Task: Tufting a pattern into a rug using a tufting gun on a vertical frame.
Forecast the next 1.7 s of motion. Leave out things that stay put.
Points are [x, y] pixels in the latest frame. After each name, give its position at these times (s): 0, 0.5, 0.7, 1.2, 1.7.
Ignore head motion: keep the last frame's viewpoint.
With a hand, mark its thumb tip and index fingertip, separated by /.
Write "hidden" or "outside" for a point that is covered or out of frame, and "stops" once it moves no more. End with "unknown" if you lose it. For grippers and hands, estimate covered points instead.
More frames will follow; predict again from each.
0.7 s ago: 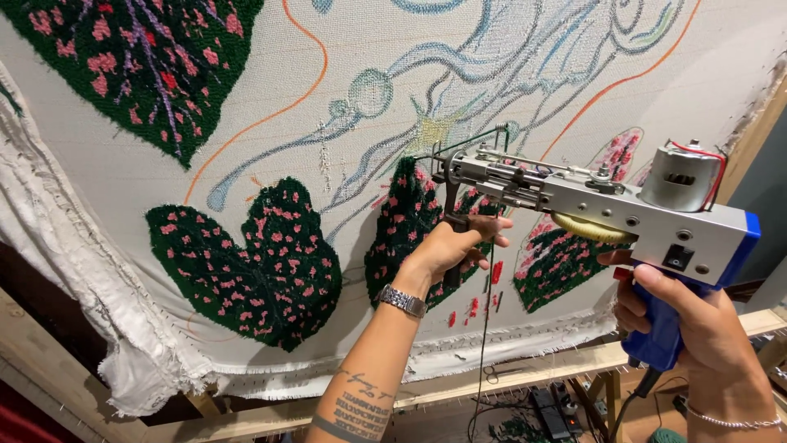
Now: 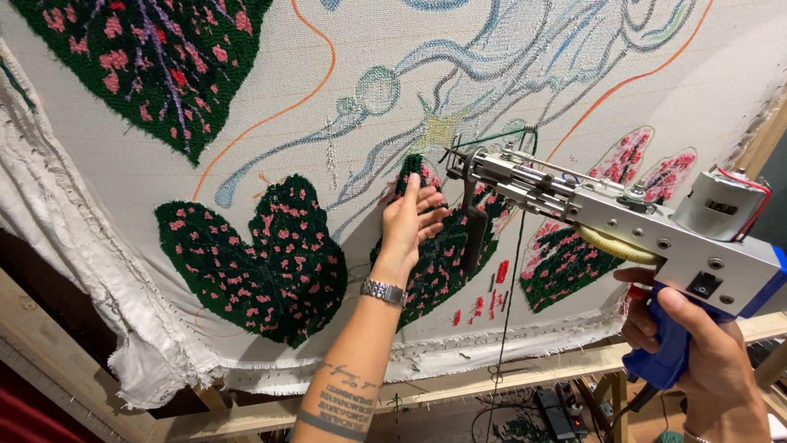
silver and blue tufting gun: [639, 236] [623, 229] [621, 231] [612, 224] [600, 218]
left hand: [416, 179]/[435, 191] [449, 224]/[461, 213] [479, 238]/[493, 223] [498, 247]/[495, 251] [498, 246]/[492, 244]
right hand: [667, 294]/[627, 275] [654, 293]/[631, 275] [642, 287]/[622, 276] [634, 279]/[617, 278] [619, 270]/[598, 270]

